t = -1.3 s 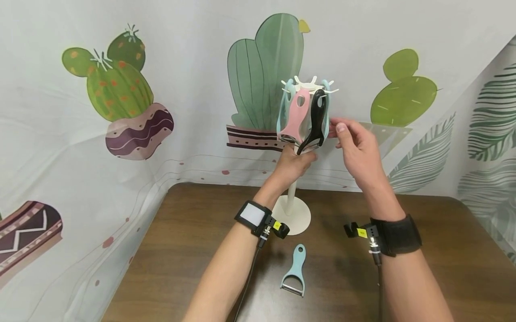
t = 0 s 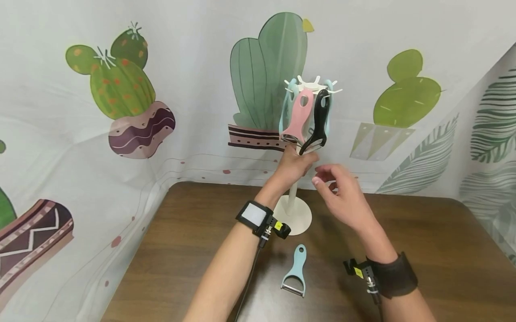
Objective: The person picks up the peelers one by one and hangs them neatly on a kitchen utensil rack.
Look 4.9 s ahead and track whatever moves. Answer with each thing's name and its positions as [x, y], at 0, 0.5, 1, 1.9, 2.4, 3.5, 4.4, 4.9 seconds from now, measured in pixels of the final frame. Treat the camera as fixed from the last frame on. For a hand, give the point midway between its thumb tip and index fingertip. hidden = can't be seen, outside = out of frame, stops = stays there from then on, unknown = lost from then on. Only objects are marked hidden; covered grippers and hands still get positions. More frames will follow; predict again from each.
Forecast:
light blue peeler: [297, 269] [297, 269] [297, 269] [296, 269] [294, 268] [301, 262] [323, 222] [332, 209]
right hand: [311, 176] [299, 208] [301, 243] [292, 260] [290, 265] [299, 259] [320, 223] [329, 212]

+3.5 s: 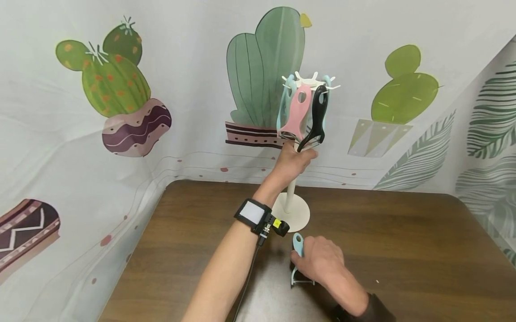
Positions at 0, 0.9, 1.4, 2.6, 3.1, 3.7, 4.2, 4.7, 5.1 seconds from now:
light blue peeler: [300, 259] [322, 219] [331, 207] [346, 167] [349, 153] [350, 135] [350, 119] [341, 113] [336, 112]
right hand: [297, 256] [318, 221] [327, 209] [340, 169] [344, 155] [345, 136] [345, 122] [336, 115] [331, 115]

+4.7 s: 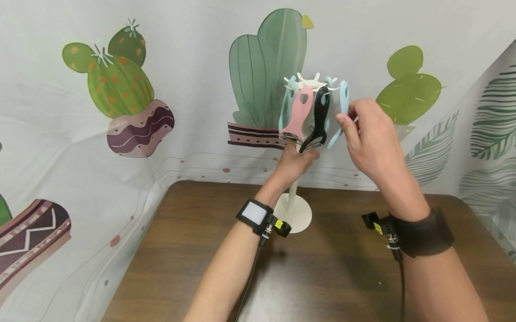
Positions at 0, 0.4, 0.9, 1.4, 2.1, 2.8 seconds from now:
light blue peeler: [343, 114] [338, 112] [332, 113] stops
right hand: [338, 116] [333, 115] [327, 118] [330, 119] [345, 159] [342, 213]

